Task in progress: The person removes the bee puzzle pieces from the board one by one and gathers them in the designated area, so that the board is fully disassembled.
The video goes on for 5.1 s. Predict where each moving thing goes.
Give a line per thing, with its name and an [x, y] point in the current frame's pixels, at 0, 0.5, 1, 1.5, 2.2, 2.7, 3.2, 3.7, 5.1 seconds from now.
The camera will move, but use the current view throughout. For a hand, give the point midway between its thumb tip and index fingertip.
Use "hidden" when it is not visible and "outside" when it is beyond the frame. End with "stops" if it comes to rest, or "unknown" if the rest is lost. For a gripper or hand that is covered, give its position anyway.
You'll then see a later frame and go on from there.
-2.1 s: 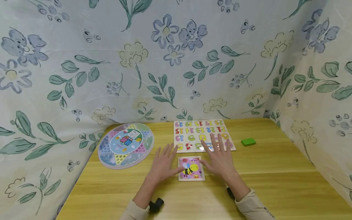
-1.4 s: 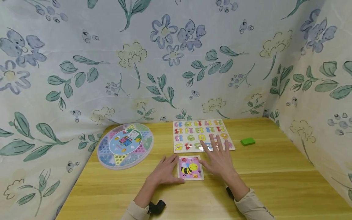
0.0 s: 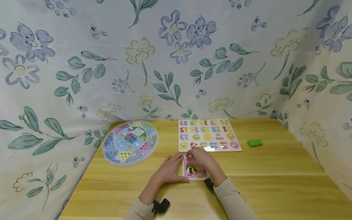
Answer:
pink corner puzzle piece with red balloon: [189, 159] [189, 159] [188, 159] [189, 158] [191, 158] [202, 160] [208, 158] [214, 158] [214, 158]
right hand: [189, 162] [190, 162] [190, 162] [191, 162] [193, 162] [205, 163] [212, 159] [219, 160] [216, 160]

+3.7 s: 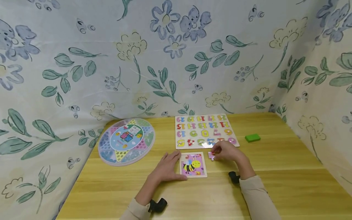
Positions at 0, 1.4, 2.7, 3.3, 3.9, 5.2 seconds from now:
right hand: [216, 157] [214, 157] [195, 161] stops

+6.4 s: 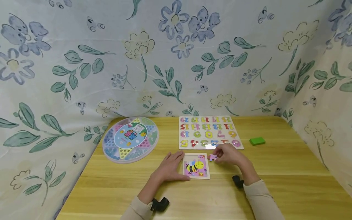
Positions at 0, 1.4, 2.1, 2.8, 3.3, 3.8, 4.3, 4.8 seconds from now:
pink edge puzzle piece: [213, 157] [223, 156] [224, 156] [223, 156] [222, 157] hidden hidden hidden
right hand: [218, 160] [229, 159] [228, 159] [227, 158] [225, 159] [217, 159] [211, 159] [205, 159]

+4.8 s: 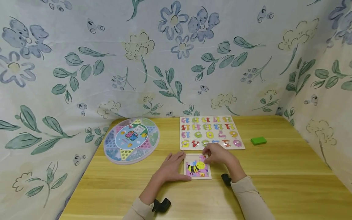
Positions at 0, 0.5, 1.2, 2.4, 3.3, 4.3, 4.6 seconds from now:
pink corner puzzle piece with bee antennae: [203, 158] [203, 158] [204, 159] [203, 158] [206, 159] [211, 158] [214, 157]
right hand: [207, 159] [206, 160] [207, 160] [207, 161] [210, 161] [216, 159] [218, 159]

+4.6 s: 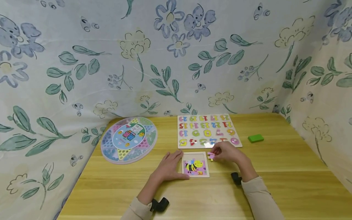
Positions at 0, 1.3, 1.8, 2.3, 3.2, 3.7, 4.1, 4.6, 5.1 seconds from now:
pink corner puzzle piece with bee antennae: [212, 156] [226, 154] [229, 154] stops
right hand: [216, 157] [230, 156] [233, 155] [235, 156] [235, 156] [235, 156] [235, 156] [229, 155] [218, 158]

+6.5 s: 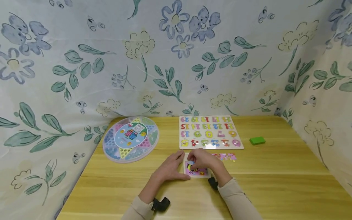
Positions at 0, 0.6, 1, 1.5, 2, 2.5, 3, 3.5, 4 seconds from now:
puzzle piece with bee wing and stripes: [190, 164] [191, 164] [191, 164] [191, 164] [193, 164] [196, 163] [205, 164] [213, 163] [216, 164]
right hand: [192, 167] [192, 166] [193, 166] [193, 166] [194, 166] [199, 166] [207, 166] [215, 166] [220, 167]

